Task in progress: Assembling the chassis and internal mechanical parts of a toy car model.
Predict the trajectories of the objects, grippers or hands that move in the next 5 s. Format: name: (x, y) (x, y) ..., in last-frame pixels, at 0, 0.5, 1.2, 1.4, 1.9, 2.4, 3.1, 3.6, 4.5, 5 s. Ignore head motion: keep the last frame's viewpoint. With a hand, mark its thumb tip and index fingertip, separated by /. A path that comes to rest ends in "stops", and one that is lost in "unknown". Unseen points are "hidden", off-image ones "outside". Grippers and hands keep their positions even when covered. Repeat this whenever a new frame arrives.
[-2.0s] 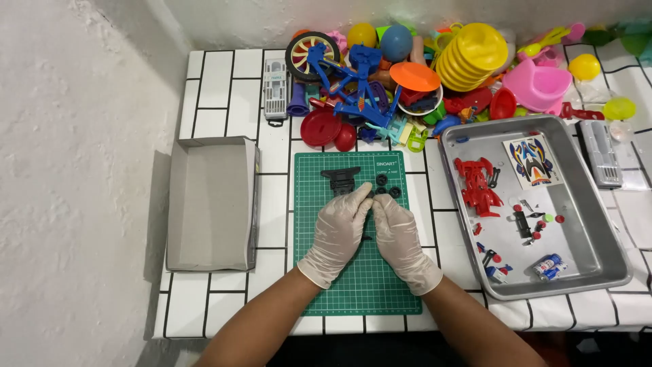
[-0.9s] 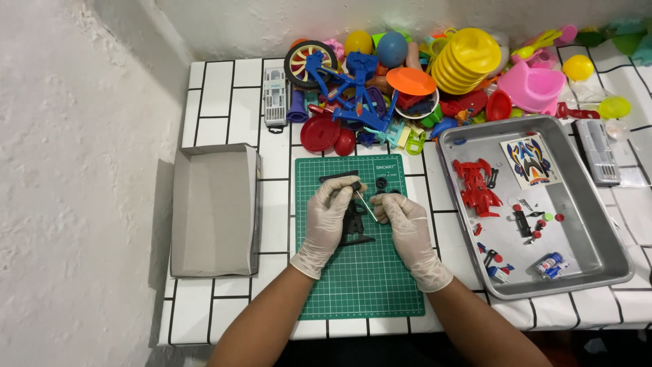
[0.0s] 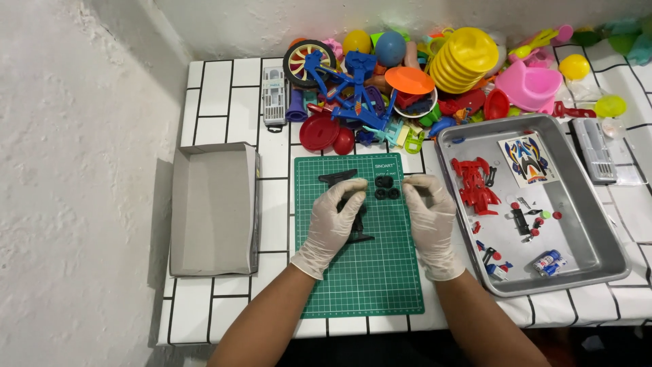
black toy car chassis: (352, 212) (352, 212) (352, 212) (352, 212) (343, 211) (352, 223) (348, 227) stops
left hand: (366, 190)/(365, 184) (343, 182)/(346, 177) (326, 178)/(330, 169) (334, 187)/(337, 173) (334, 189)/(338, 173) (344, 200)/(350, 184) (334, 197)/(342, 179) (336, 201)/(342, 183) (363, 219)/(366, 197) (340, 197)/(341, 198)
right hand: (402, 180)/(403, 177) (393, 178)/(392, 173) (419, 190)/(427, 167) (397, 193)/(397, 188) (355, 247)/(357, 227) (360, 266)/(358, 247) (529, 204)/(534, 202) (538, 200)/(538, 197) (389, 215)/(388, 217) (350, 199)/(345, 198)

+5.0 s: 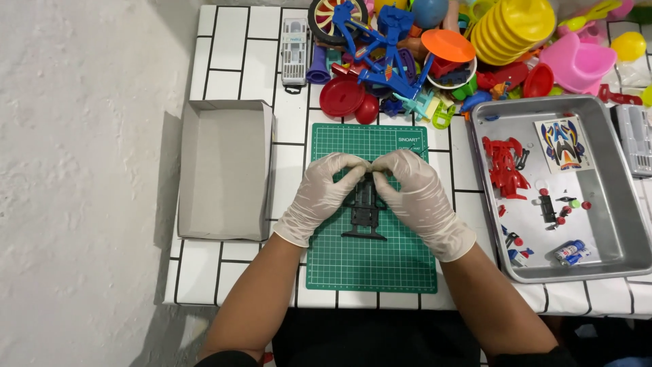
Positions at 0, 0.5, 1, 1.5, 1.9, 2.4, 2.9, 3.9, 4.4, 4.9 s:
left hand: (367, 168)/(368, 169) (366, 169)/(368, 172) (355, 165)/(356, 156) (357, 172)/(357, 159) (361, 175)/(360, 157) stops
right hand: (377, 171)/(373, 169) (374, 171)/(373, 169) (373, 178)/(373, 179) (372, 179)/(373, 180) (372, 179)/(371, 178) (378, 182)/(374, 179) (378, 184)/(372, 178) (373, 180)/(375, 179) stops

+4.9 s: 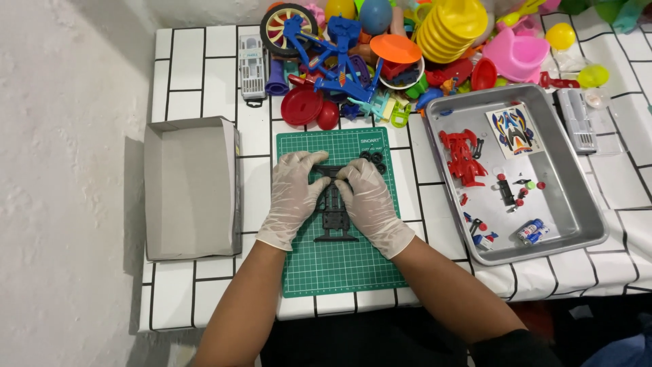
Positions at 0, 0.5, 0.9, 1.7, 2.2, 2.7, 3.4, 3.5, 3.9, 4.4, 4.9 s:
small black plastic cover plate: (506, 193) (506, 193) (506, 193) (506, 193) (504, 193) (480, 181) (365, 188) (359, 186) (348, 179) (343, 168) (349, 171)
left hand: (329, 181)/(326, 157) (329, 182)/(328, 155) (328, 181)/(327, 158) (320, 170)/(324, 155) (308, 154)/(308, 140) (320, 163)/(317, 141) (357, 193)/(357, 172) (353, 192)/(352, 171) (342, 183)/(342, 169) (334, 169)/(332, 161) (346, 175)/(346, 159)
right hand: (336, 179)/(340, 179) (345, 192)/(349, 192) (429, 216)/(436, 230) (510, 205)/(517, 186) (503, 197)/(510, 198) (477, 198)/(488, 177) (372, 203)/(379, 179) (371, 197)/(381, 177) (357, 181)/(357, 173) (353, 175)/(355, 164) (354, 180)/(353, 165)

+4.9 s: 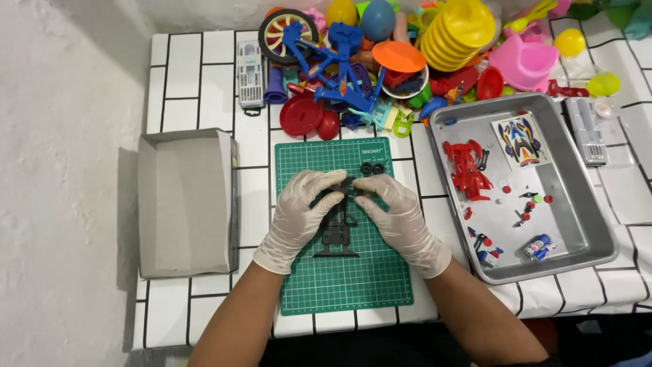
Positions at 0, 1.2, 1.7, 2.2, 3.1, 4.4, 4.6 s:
small black plastic cover plate: (348, 188) (531, 161) (335, 193) (341, 185) (373, 219) stops
tiny metal fitting: hidden hidden hidden hidden hidden (429, 198) (401, 188)
left hand: (345, 192)/(345, 176) (319, 190)/(308, 150) (325, 181)/(326, 173) (330, 188)/(330, 178) (320, 179)/(322, 167) (314, 183)/(312, 167) (320, 186)/(309, 168)
right hand: (354, 196)/(353, 181) (516, 168)/(521, 161) (339, 201)/(340, 186) (350, 195)/(350, 181) (505, 224)/(503, 209) (433, 201)/(434, 189) (402, 190)/(407, 180)

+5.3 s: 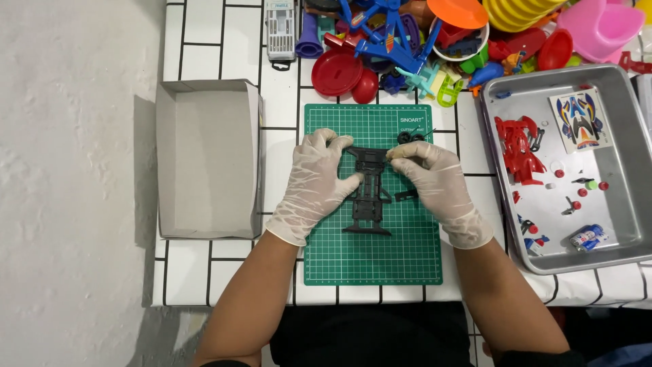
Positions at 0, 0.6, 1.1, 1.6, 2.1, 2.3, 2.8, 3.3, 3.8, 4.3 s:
left hand: (358, 178)/(350, 143) (367, 177)/(361, 143) (369, 175)/(364, 142) (371, 178)/(365, 143) (372, 178)/(366, 144) (372, 177)/(366, 143) (373, 178)/(369, 142) (374, 179)/(370, 144) (374, 179)/(370, 144) (368, 170)/(364, 135)
right hand: (390, 161)/(391, 153) (384, 165)/(385, 163) (387, 166)/(389, 167) (387, 166)/(389, 167) (386, 168)/(387, 168) (387, 169)/(386, 166) (388, 168)/(388, 168) (389, 169)/(386, 168) (387, 168)/(385, 168) (381, 170)/(381, 155)

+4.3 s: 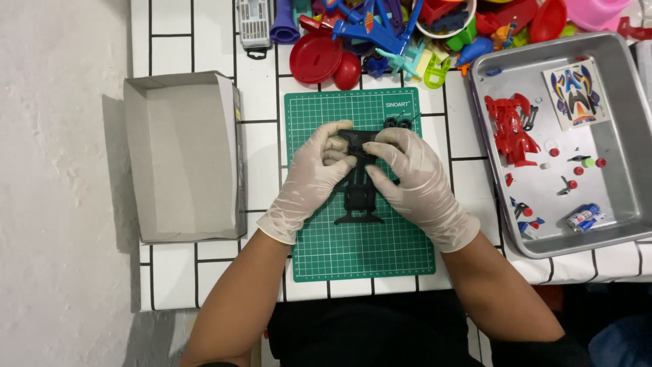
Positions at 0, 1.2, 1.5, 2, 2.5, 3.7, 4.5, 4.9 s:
small black plastic cover plate: hidden hidden hidden hidden (400, 188) (419, 160) (425, 155) (413, 155)
left hand: (354, 161)/(349, 124) (355, 150)/(350, 127) (360, 151)/(358, 131) (358, 152)/(357, 142) (341, 145)/(340, 138) (353, 152)/(352, 145) stops
right hand: (367, 161)/(366, 146) (371, 155)/(373, 121) (368, 163)/(374, 123) (363, 169)/(368, 130) (420, 159)/(418, 144) (424, 153)/(409, 146) (428, 156)/(418, 136) (419, 173)/(415, 142)

